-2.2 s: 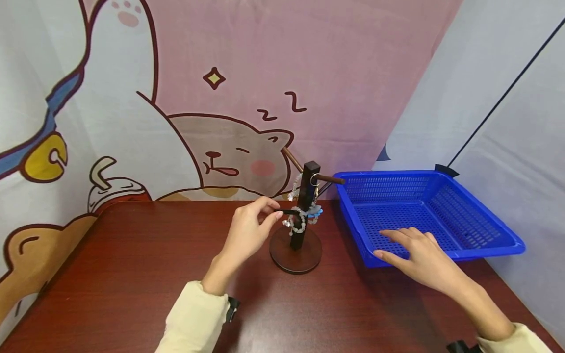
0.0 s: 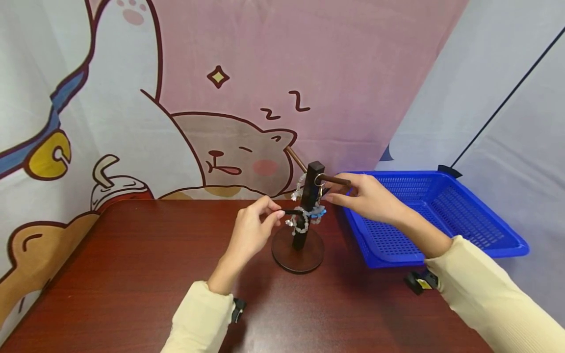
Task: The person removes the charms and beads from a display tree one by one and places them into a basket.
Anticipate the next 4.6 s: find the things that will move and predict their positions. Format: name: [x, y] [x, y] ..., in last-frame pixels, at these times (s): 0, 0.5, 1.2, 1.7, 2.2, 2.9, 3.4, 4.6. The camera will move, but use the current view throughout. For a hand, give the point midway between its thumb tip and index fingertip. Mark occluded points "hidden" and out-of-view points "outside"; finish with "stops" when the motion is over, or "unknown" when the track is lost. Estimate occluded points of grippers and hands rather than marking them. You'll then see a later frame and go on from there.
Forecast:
key ring with blue charm: [319, 198] [319, 199] [328, 201] [340, 201] [349, 201] [361, 199] [375, 206] [388, 240]
right hand: [332, 195] [325, 196] [337, 200] [350, 200] [359, 198] [371, 193] [384, 199] [398, 239]

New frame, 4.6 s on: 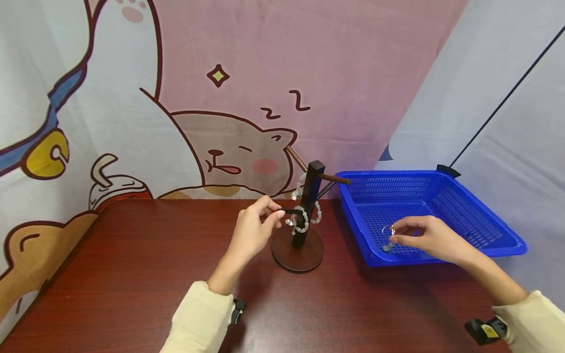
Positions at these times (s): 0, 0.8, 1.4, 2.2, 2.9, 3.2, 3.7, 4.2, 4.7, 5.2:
pale pink bead bracelet: [316, 213] [316, 213] [316, 213] [316, 213] [317, 213] [317, 213] [317, 212] [318, 212] [319, 209] [324, 203]
right hand: [398, 238] [395, 227] [375, 211] [335, 212] [323, 213] [323, 212] [323, 211] [324, 210] [326, 208] [335, 201]

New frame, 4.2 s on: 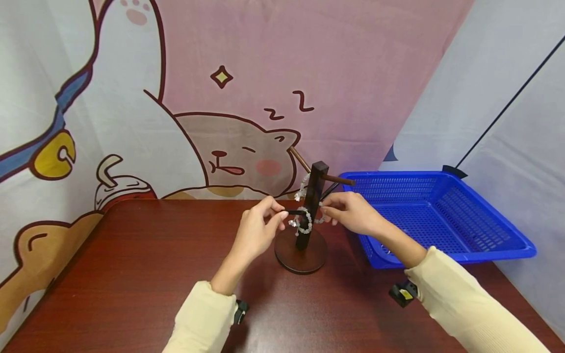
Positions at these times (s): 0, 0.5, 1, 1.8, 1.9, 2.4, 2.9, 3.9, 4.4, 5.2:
pale pink bead bracelet: [321, 213] [322, 211] [327, 205] [336, 195] [337, 195] [340, 193] [345, 193] [378, 204] [392, 226] hidden
right hand: [327, 211] [330, 209] [339, 203] [354, 195] [355, 195] [357, 193] [361, 191] [396, 202] [409, 224] [396, 219]

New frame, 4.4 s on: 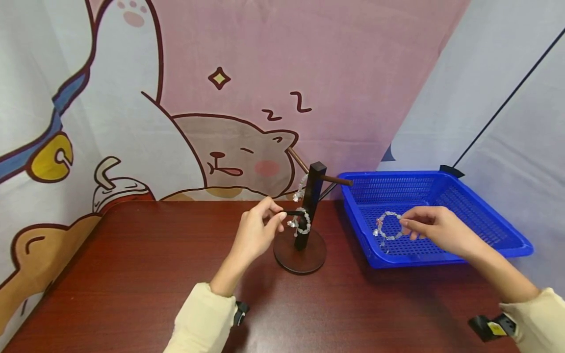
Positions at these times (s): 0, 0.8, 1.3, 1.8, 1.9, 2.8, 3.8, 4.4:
dark wooden display tree: [307, 216] [307, 216] [307, 216] [307, 216] [307, 216] [307, 216] [299, 219] [295, 221]
left hand: [289, 214] [289, 214] [290, 214] [290, 214] [289, 214] [289, 213] [276, 199] [273, 194]
right hand: [407, 223] [394, 218] [366, 202] [349, 194] [346, 191] [341, 187] [340, 208] [337, 213]

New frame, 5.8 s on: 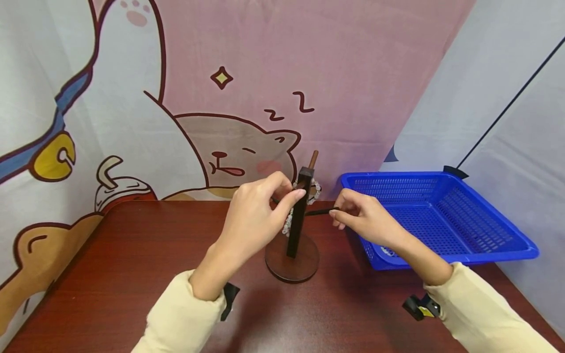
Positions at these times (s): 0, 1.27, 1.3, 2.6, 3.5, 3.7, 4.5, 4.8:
clear bead bracelet: [311, 190] [311, 190] [311, 190] [321, 194] [321, 194] [323, 193] [328, 188] [332, 186]
left hand: [303, 194] [286, 168] stops
right hand: [340, 215] [324, 231] [323, 231] [328, 200] [329, 197] [330, 196] [338, 191] [344, 189]

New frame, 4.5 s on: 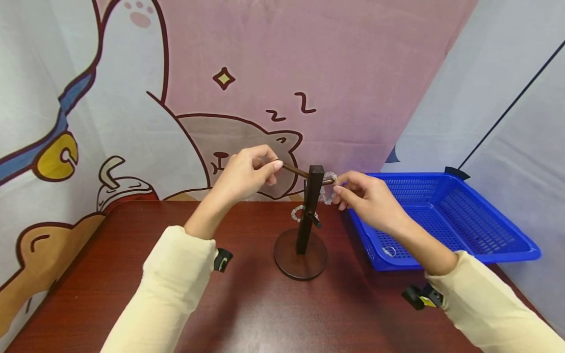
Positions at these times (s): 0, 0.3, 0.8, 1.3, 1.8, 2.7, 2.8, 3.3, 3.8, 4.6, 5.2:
clear bead bracelet: [330, 188] [334, 186] [345, 184] [355, 182] [374, 182] [398, 226] [397, 229] hidden hidden hidden hidden
right hand: [340, 191] [346, 189] [356, 187] [365, 184] [388, 183] [416, 226] [413, 229] [406, 224] [398, 208] [379, 184] [363, 177]

